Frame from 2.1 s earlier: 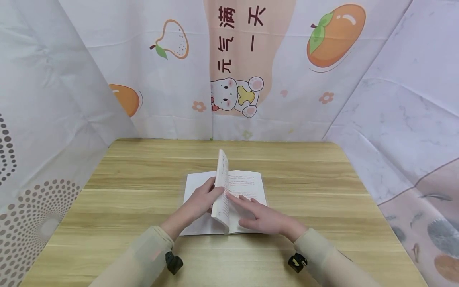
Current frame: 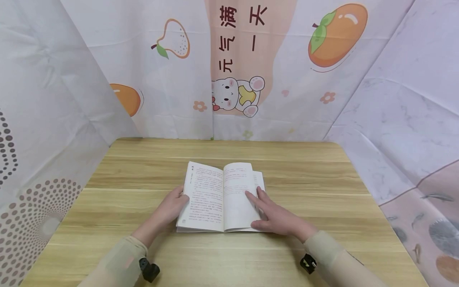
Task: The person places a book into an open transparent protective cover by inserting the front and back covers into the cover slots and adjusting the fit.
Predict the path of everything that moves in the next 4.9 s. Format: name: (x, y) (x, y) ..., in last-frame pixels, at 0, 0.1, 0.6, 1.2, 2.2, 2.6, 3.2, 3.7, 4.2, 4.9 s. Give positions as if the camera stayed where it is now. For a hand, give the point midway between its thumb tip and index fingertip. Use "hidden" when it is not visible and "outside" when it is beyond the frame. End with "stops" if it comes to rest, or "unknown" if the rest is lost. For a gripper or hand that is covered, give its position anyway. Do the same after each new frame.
left hand: (190, 192) (190, 193) (189, 196) (187, 195) (191, 197) (191, 197) (227, 206) (238, 207) (221, 203) (239, 217)
right hand: (253, 209) (253, 208) (257, 197) (262, 191) (265, 193) (264, 198) (261, 195) (256, 194) (260, 196) (257, 194)

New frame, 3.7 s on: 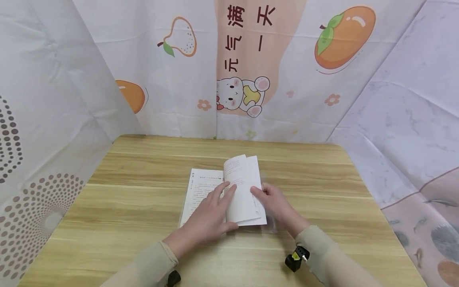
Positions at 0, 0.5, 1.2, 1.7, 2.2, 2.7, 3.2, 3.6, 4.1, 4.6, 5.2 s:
white paperback book: (229, 195) (228, 196) (227, 195) (226, 195) (223, 194) (219, 193) (219, 192) (217, 192) (212, 192) stops
transparent plastic book cover: (268, 220) (268, 220) (268, 220) (268, 220) (261, 202) (256, 201) (255, 200) stops
left hand: (241, 206) (224, 202) (242, 217) (255, 214) (245, 209) (239, 207) (235, 205) (237, 207) (233, 210) (232, 214) (233, 216)
right hand: (259, 194) (263, 196) (260, 194) (259, 192) (258, 198) (259, 208) stops

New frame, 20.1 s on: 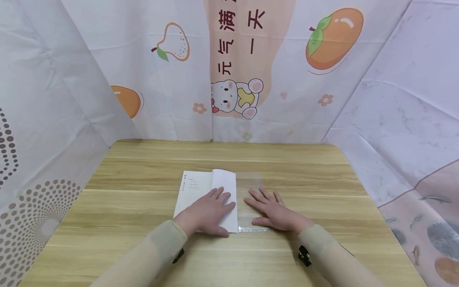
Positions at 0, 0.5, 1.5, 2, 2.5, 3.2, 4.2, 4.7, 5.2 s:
left hand: (236, 221) (236, 219) (235, 213) (232, 204) (233, 202) (235, 205) (238, 210) (238, 214) unknown

